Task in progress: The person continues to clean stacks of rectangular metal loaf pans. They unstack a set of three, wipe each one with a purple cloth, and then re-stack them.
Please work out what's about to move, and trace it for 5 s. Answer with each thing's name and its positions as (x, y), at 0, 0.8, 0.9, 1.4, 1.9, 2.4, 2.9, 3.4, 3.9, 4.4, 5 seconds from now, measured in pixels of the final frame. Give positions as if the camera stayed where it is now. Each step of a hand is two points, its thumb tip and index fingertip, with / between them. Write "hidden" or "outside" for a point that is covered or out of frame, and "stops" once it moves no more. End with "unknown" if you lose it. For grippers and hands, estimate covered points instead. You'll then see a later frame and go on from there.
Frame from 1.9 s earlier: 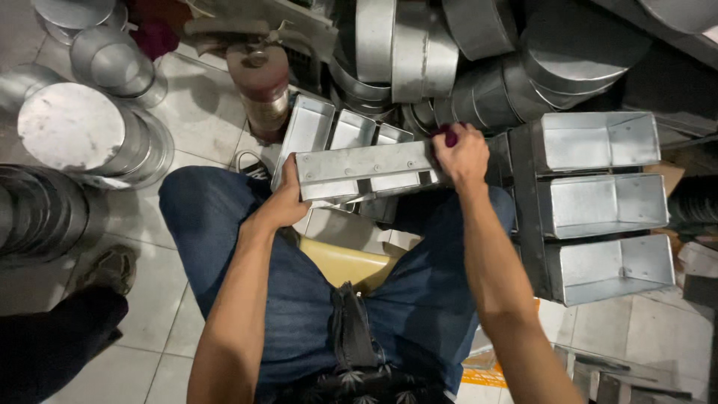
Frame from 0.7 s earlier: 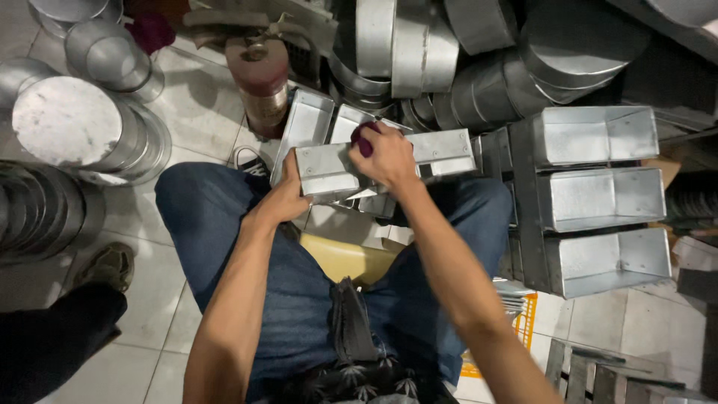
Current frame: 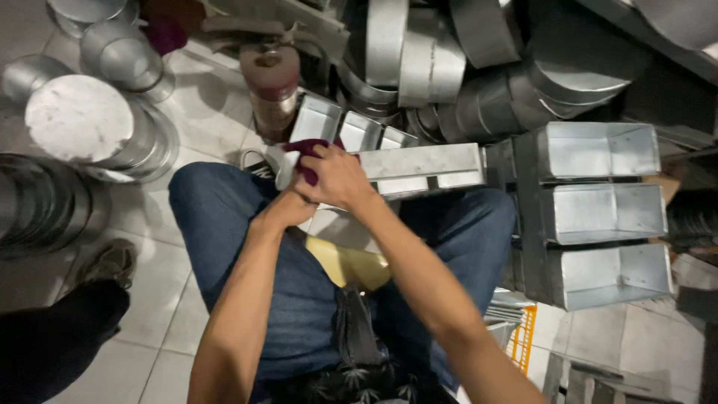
three-compartment metal loaf pan set: (387, 169) (404, 179) (408, 173) (409, 175) (411, 176) (411, 176) (412, 175) (411, 175) (414, 172) (416, 174) (417, 178)
purple cloth: (310, 155) (343, 159) (353, 152) (355, 160) (405, 158) (382, 170) (387, 160) (395, 166) (412, 156) (383, 175) (389, 182)
left hand: (331, 202)/(324, 186) (343, 209)/(337, 191) (340, 208)/(331, 169) (341, 208)/(329, 163) (340, 209)/(329, 162) (339, 211)/(327, 163) (343, 209)/(328, 163) (341, 208)/(328, 164) (348, 211)/(336, 166) stops
right hand: (305, 192)/(309, 175) (329, 185)/(335, 174) (355, 174)/(359, 162) (350, 179)/(355, 164) (397, 182)/(393, 165) (386, 198)/(366, 185) (378, 191)/(355, 170) (384, 195)/(360, 173) (430, 151)/(433, 134) (353, 211)/(348, 198) (339, 214)/(332, 202)

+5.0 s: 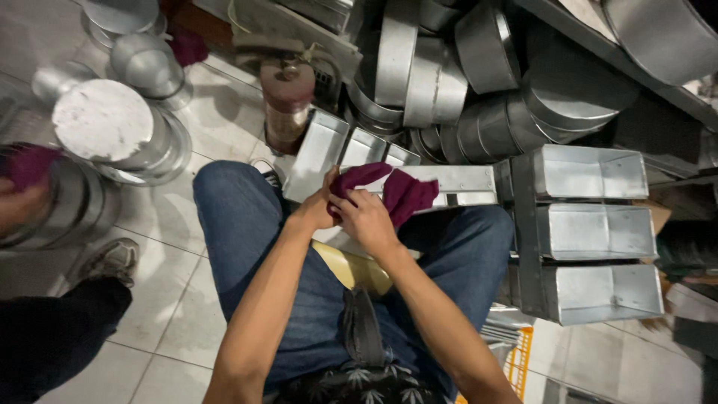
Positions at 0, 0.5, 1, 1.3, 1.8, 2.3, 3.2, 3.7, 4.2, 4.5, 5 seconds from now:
three-compartment metal loaf pan set: (417, 186) (417, 184) (413, 179) (372, 166) (370, 176) (370, 180) (374, 180) (371, 175) (378, 183) (374, 176) (376, 173)
purple cloth: (390, 189) (411, 188) (390, 180) (477, 177) (410, 178) (388, 182) (392, 187) (480, 176) (426, 180) (438, 173) (473, 174)
left hand: (350, 217)/(340, 171) (348, 213)/(340, 169) (346, 207)/(337, 163) (307, 192)/(297, 147) (351, 216)/(340, 148) (352, 213)/(345, 158) (349, 214)/(345, 159) (355, 209)/(344, 158) (355, 212)/(346, 160) (355, 210)/(346, 159) (310, 140)/(301, 131)
right hand: (341, 217)/(335, 205) (423, 188)/(425, 184) (404, 204)/(395, 196) (510, 176)/(506, 170) (382, 194)/(381, 184) (374, 211)/(367, 202) (359, 209)/(355, 200) (499, 174)/(501, 170) (419, 208)/(421, 201) (433, 205)/(434, 199) (504, 132)/(495, 146)

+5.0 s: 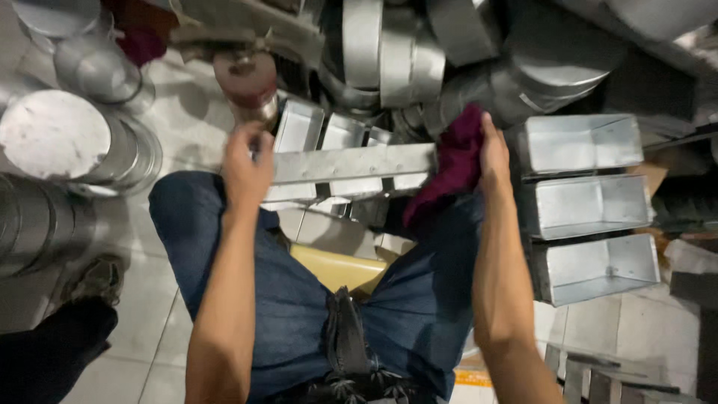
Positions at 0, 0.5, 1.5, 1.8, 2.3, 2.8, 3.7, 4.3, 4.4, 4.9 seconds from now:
three-compartment metal loaf pan set: (348, 173) (352, 194) (345, 158) (339, 169) (335, 159) (336, 161) (338, 157) (339, 165) (339, 160) (339, 158)
purple cloth: (452, 163) (451, 196) (425, 216) (416, 219) (390, 118) (384, 132) (388, 133) (399, 139) (408, 145) (392, 217)
left hand: (271, 145)/(262, 136) (272, 168)/(277, 196) (290, 181)/(268, 162) (292, 187)/(272, 162) (355, 189)/(354, 158) (358, 191)/(356, 160) (355, 183)/(358, 157) (355, 187)/(358, 161) (355, 186)/(357, 160) (358, 178)/(359, 153)
right hand: (480, 117)/(474, 131) (423, 161)/(423, 184) (402, 205)/(421, 190) (398, 205)/(413, 190) (409, 136)/(408, 113) (379, 153)/(380, 134) (382, 158)/(385, 139) (409, 130)/(412, 117) (414, 137)/(411, 136) (395, 214)/(409, 215)

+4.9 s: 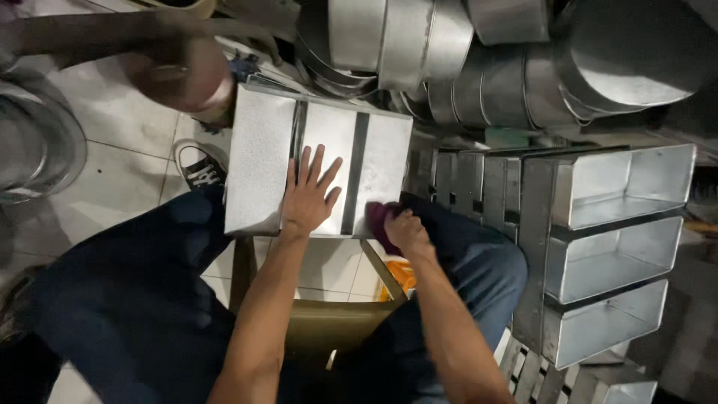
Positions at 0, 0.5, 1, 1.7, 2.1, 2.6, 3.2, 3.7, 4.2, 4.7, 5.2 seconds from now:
three-compartment metal loaf pan set: (321, 164) (313, 158) (308, 160) (308, 154) (310, 154) (308, 160) (312, 158) (311, 159) (313, 156) (310, 154) (329, 151)
purple cloth: (383, 221) (364, 114) (375, 125) (356, 168) (377, 124) (369, 182) (368, 148) (375, 145) (363, 225) (362, 191) (370, 201)
left hand: (345, 190)/(347, 159) (287, 191)/(256, 146) (288, 195)/(253, 150) (289, 198)/(255, 148) (290, 194)/(255, 147) (293, 193)/(258, 149) (294, 192)/(258, 148) (293, 195)/(260, 147) (291, 191)/(259, 143) (289, 192)/(258, 143) (298, 188)/(259, 143)
right hand: (387, 218)/(402, 218) (365, 140)/(372, 119) (367, 161)/(368, 156) (362, 195)/(350, 184) (365, 149)/(368, 140) (393, 192)/(386, 179) (386, 183)/(399, 178) (369, 155)/(368, 131) (347, 229)/(364, 230) (353, 217)/(365, 215) (362, 212)/(368, 217)

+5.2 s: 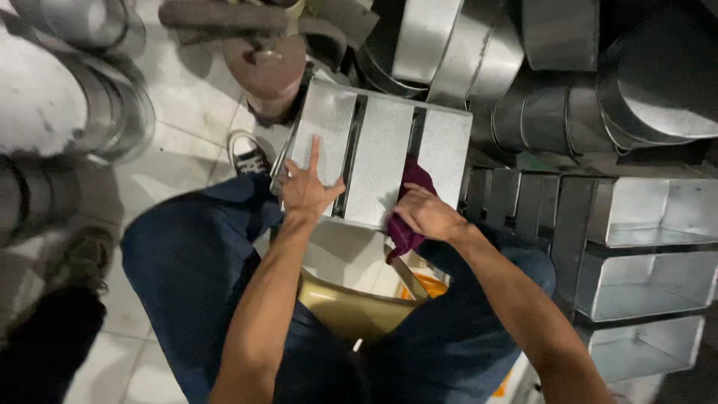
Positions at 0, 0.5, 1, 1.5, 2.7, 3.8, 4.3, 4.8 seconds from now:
purple cloth: (408, 210) (465, 151) (386, 121) (375, 179) (376, 132) (363, 176) (387, 131) (355, 144)
left hand: (344, 189)/(315, 145) (339, 188)/(318, 149) (337, 207)/(312, 153) (336, 204)/(312, 153) (327, 190)/(309, 151) (326, 191)/(311, 151) (327, 191)/(311, 152) (321, 195)/(314, 158)
right hand: (400, 219)/(405, 225) (493, 161)/(499, 137) (368, 149)/(370, 116) (357, 218)/(346, 191) (351, 145)/(357, 136) (345, 228)/(345, 217) (376, 127)/(390, 104) (339, 200)/(340, 176)

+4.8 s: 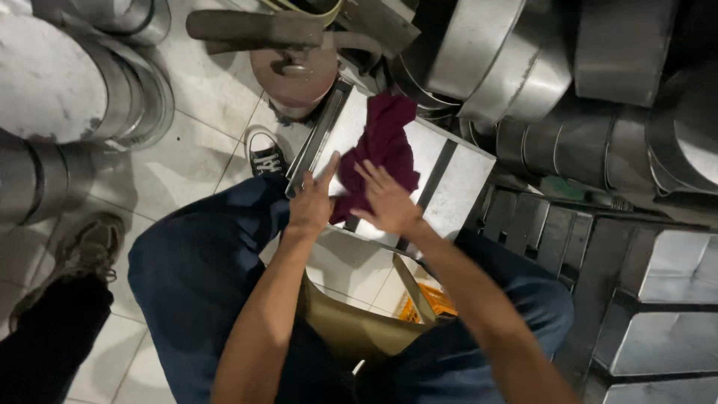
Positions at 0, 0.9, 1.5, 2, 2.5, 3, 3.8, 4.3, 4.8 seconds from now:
three-compartment metal loaf pan set: (399, 172) (405, 177) (404, 181) (404, 192) (410, 187) (412, 193) (399, 198) (454, 204) (429, 218)
purple cloth: (379, 155) (360, 172) (370, 127) (345, 183) (355, 145) (312, 175) (310, 201) (308, 209) (309, 223)
left hand: (338, 203)/(335, 165) (373, 209)/(380, 180) (384, 149)/(397, 115) (333, 237)/(348, 211) (347, 153)/(327, 131) (307, 183)/(297, 188) (326, 184)/(303, 181) (292, 198)/(282, 194) (311, 190)/(295, 183)
right hand: (357, 212)/(360, 186) (421, 168)/(423, 150) (395, 207)/(405, 182) (397, 212)/(409, 183) (397, 212)/(409, 183) (397, 213)/(410, 182) (495, 196)/(478, 208) (598, 270)/(546, 252) (547, 250)/(518, 229)

